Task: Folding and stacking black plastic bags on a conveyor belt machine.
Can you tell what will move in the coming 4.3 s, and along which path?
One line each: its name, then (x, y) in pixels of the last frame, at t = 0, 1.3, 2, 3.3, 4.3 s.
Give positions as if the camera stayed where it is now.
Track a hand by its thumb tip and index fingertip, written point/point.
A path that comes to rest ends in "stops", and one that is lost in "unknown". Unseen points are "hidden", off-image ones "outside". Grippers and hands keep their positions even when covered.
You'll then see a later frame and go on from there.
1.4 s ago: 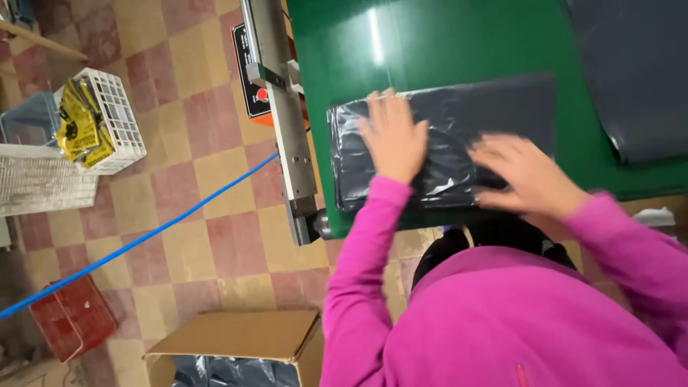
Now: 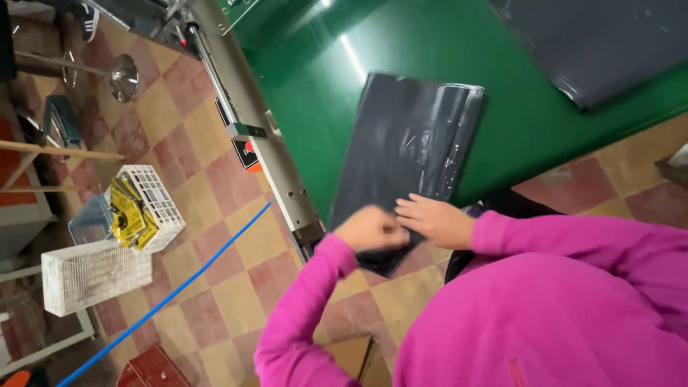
narrow stack of black plastic bags: (406, 167) (422, 126) stops
wide stack of black plastic bags: (597, 41) outside outside outside outside
left hand: (400, 238)/(393, 235) outside outside (452, 18)/(476, 6) (602, 101)/(565, 46)
right hand: (418, 229)/(401, 213) outside outside outside outside

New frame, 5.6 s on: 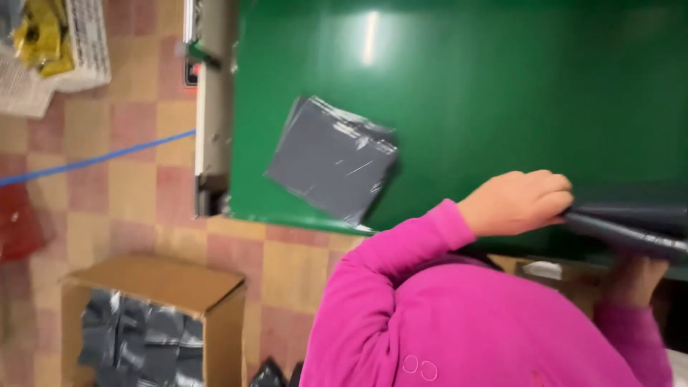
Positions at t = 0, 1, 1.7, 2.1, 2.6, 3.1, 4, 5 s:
narrow stack of black plastic bags: (333, 159) (320, 176) (672, 364) hidden hidden hidden hidden hidden
wide stack of black plastic bags: (629, 220) (339, 160) outside (645, 330) hidden hidden hidden hidden
narrow stack of black plastic bags: outside outside outside outside (308, 72) (290, 112) (332, 25) (409, 92)
wide stack of black plastic bags: outside outside outside outside (492, 159) (498, 38) outside outside
left hand: (550, 210)/(547, 199) (329, 128)/(314, 115) (355, 211)/(356, 208) (286, 206)/(296, 205) (264, 199)/(280, 194) (221, 217)/(231, 197) (230, 72)/(233, 74) (261, 142)/(265, 131)
right hand: (642, 231)/(644, 212) (367, 159)/(411, 99) outside (603, 336)/(612, 326) (500, 248)/(501, 229) (563, 101)/(563, 78) (377, 86)/(378, 84) (477, 7)/outside

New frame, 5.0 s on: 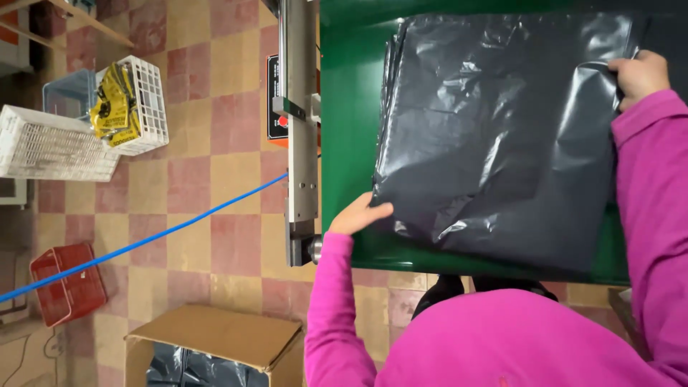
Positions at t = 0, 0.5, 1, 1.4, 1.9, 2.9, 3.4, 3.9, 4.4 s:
narrow stack of black plastic bags: (500, 138) (488, 141) (459, 144) (459, 145) (481, 193) (455, 203) (455, 240) (478, 199) (426, 195)
wide stack of black plastic bags: (661, 27) (661, 27) (661, 27) (661, 27) (661, 27) (661, 27) (661, 27) (661, 27) outside
left hand: (389, 207)/(387, 194) (381, 224)/(365, 222) (366, 252)/(358, 254) (379, 225)/(363, 220) (338, 151)/(392, 149) (410, 213)/(380, 183) (424, 296)/(423, 285) (419, 184)/(403, 186) (560, 133)/(531, 114)
right hand: (613, 59)/(618, 48) (586, 74)/(609, 58) (504, 72)/(515, 37) (500, 74)/(511, 53) (516, 120)/(515, 115) (495, 178)/(520, 142) (440, 293)/(427, 269) (521, 224)/(493, 220) outside

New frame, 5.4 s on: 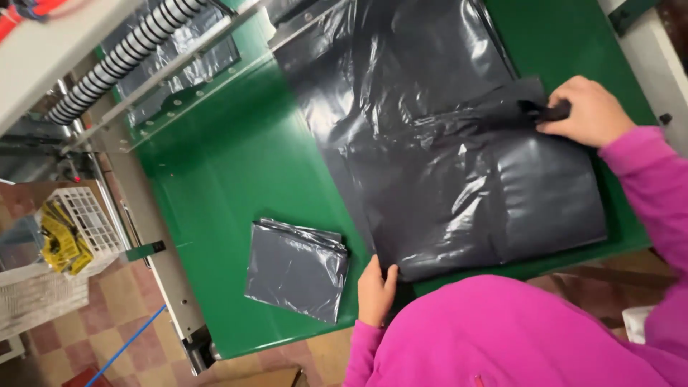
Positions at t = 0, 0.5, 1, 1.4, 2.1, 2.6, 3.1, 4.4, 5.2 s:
narrow stack of black plastic bags: (298, 269) (298, 269) (298, 269) (298, 269) (298, 269) (298, 269) (298, 269) (505, 301) (470, 257)
wide stack of black plastic bags: (446, 145) (443, 168) (424, 103) (398, 84) (433, 155) (421, 188) (467, 221) (523, 328) (506, 296)
wide stack of black plastic bags: hidden hidden outside outside outside outside outside outside (338, 98)
left hand: (395, 265)/(385, 260) (391, 258)/(363, 232) (302, 77)/(286, 71) (518, 121)/(511, 70) (313, 129)/(359, 123) (342, 191)/(317, 181) (429, 196)/(435, 215) (461, 261)/(468, 242) (395, 227)/(389, 216)
right hand: (541, 130)/(556, 103) (549, 154)/(550, 121) outside outside (510, 127)/(497, 123) (517, 209)/(508, 191) (468, 279)/(441, 259) (537, 343)/(546, 327) (521, 312)/(521, 290)

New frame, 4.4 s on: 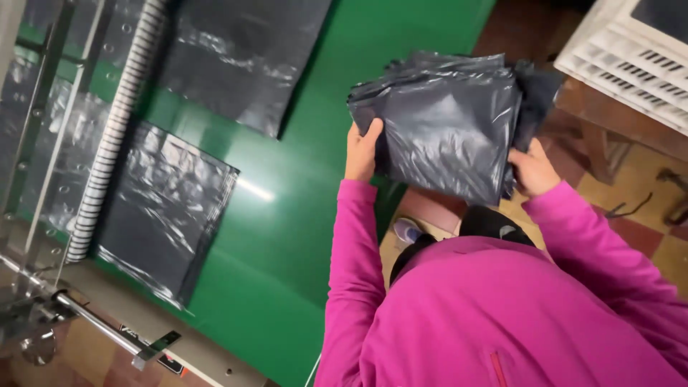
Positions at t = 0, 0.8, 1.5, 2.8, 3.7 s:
narrow stack of black plastic bags: (451, 140) (410, 125) hidden hidden hidden
wide stack of black plastic bags: (451, 124) (408, 115) hidden hidden hidden
narrow stack of black plastic bags: (156, 210) (156, 210) hidden (171, 249) (80, 263)
wide stack of black plastic bags: (237, 54) (246, 109) (224, 195) (296, 106) (296, 106)
left hand: (379, 121)/(376, 106) (325, 146)/(319, 144) (261, 245)/(253, 245) (218, 343)/(229, 323) (8, 365)/(27, 334)
right hand: (503, 153)/(498, 135) (458, 128)/(448, 116) unknown

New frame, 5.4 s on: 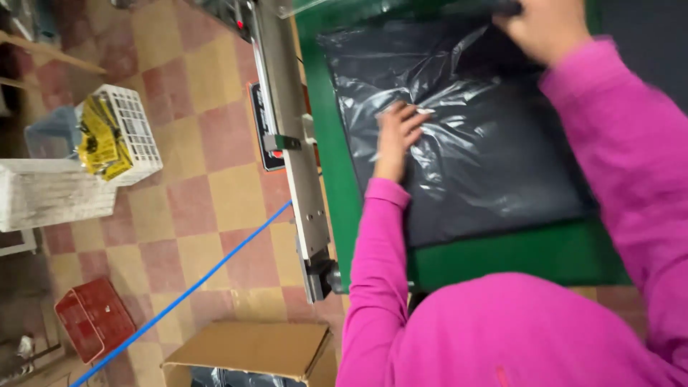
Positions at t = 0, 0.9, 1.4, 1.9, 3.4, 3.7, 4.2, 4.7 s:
narrow stack of black plastic bags: (457, 129) (444, 168) (455, 216) (481, 219) (473, 165) stops
wide stack of black plastic bags: (650, 43) (650, 43) (650, 43) (650, 43) outside (659, 94) (672, 96) (642, 126)
left hand: (392, 114)/(407, 101) (396, 169)/(364, 142) (404, 270)/(397, 259) (420, 190)/(401, 194) (568, 210)/(608, 183) (529, 79)/(524, 76) (578, 101)/(565, 79) (543, 83)/(564, 86)
right hand: (501, 24)/(513, 9) (461, 158)/(480, 126) (422, 271)/(417, 249) (536, 267)/(510, 255) outside outside unknown

